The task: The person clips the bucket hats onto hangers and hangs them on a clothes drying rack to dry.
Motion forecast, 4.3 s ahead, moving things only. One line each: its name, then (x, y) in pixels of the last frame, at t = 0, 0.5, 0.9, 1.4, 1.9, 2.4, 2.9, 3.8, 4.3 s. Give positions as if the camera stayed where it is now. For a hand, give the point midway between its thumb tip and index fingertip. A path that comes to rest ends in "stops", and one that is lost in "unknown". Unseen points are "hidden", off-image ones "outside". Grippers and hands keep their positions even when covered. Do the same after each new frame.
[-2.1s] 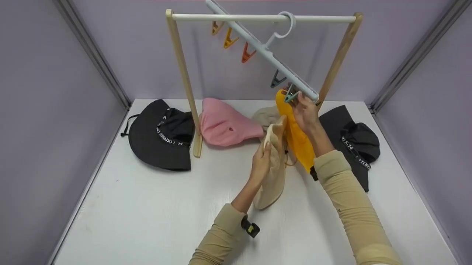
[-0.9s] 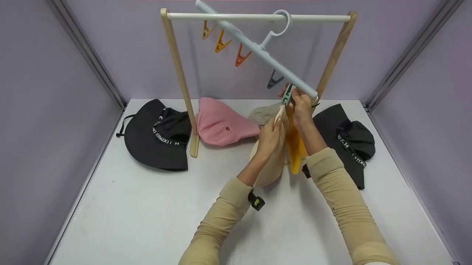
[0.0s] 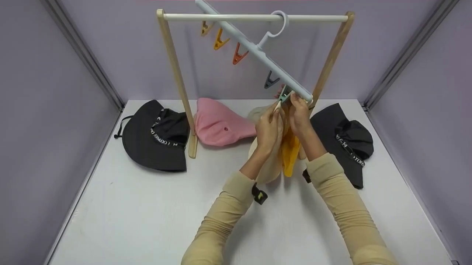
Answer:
yellow bucket hat: (290, 144) (288, 142) (289, 142) (290, 142) (295, 126) stops
cream bucket hat: (273, 151) (266, 136) (269, 128) (268, 124) (273, 122) (274, 120) (280, 117) (274, 118) (274, 118)
left hand: (277, 105) (273, 116) (269, 134) (270, 149) (277, 148) (275, 145) (282, 143) (231, 133) (198, 140)
right hand: (288, 88) (284, 90) (287, 89) (285, 102) (282, 131) (284, 144) (289, 141) (263, 136) (234, 133)

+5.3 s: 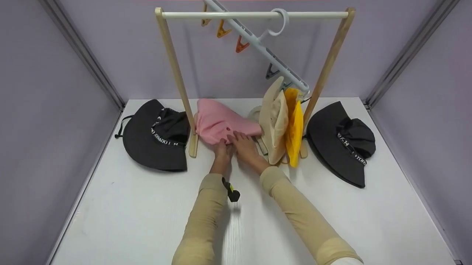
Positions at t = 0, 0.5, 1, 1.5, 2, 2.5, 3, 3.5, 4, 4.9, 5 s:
pink bucket hat: (223, 124) (225, 126) (228, 128) (230, 130) (231, 129) (235, 131) (235, 142) (225, 138) (223, 135) (253, 147) (254, 148)
left hand: (225, 136) (235, 135) (231, 134) (213, 135) (215, 126) (220, 125) (218, 119) (205, 117) (203, 120) (252, 129) (252, 128)
right hand: (232, 141) (235, 138) (242, 134) (246, 134) (251, 131) (255, 129) (250, 136) (256, 135) (260, 134) (257, 118) (256, 119)

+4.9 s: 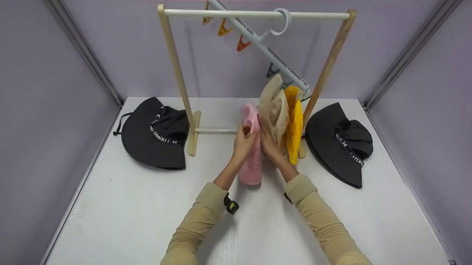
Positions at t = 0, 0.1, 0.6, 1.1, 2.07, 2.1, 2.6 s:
yellow bucket hat: (294, 125) (294, 125) (294, 125) (294, 125) (297, 110) (297, 110) (298, 114)
cream bucket hat: (274, 113) (274, 113) (274, 113) (274, 113) (270, 124) (270, 124) (272, 127)
right hand: (256, 117) (256, 119) (252, 118) (255, 116) (273, 70) stops

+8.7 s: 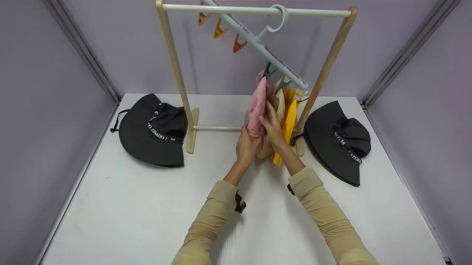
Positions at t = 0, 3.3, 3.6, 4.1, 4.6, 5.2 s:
khaki bucket hat with cord: hidden (276, 155) (270, 155) (271, 158) (272, 162) (267, 169)
left hand: (254, 130) (264, 158) (261, 158) (258, 158) (266, 157) (261, 165)
right hand: (263, 108) (276, 143) (278, 146) (277, 149) (275, 153) (276, 163)

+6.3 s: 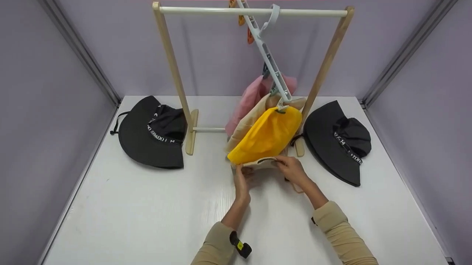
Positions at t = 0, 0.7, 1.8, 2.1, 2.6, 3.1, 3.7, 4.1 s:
yellow bucket hat: (267, 136) (267, 136) (267, 136) (261, 129) (272, 133) (272, 134) (269, 127) (295, 117)
cream bucket hat: (249, 121) (249, 121) (249, 121) (249, 121) (249, 121) (242, 124) (245, 114) (279, 122)
pink bucket hat: (246, 103) (246, 103) (246, 103) (246, 103) (246, 103) (250, 93) (253, 83) (262, 112)
khaki bucket hat with cord: (257, 164) (251, 164) (237, 176) (237, 182) (234, 180) (226, 175) (226, 172) (227, 171)
left hand: (244, 165) (234, 162) unknown
right hand: (271, 163) (269, 165) (256, 175) (242, 157) (250, 144) (249, 150) (258, 143) (296, 129)

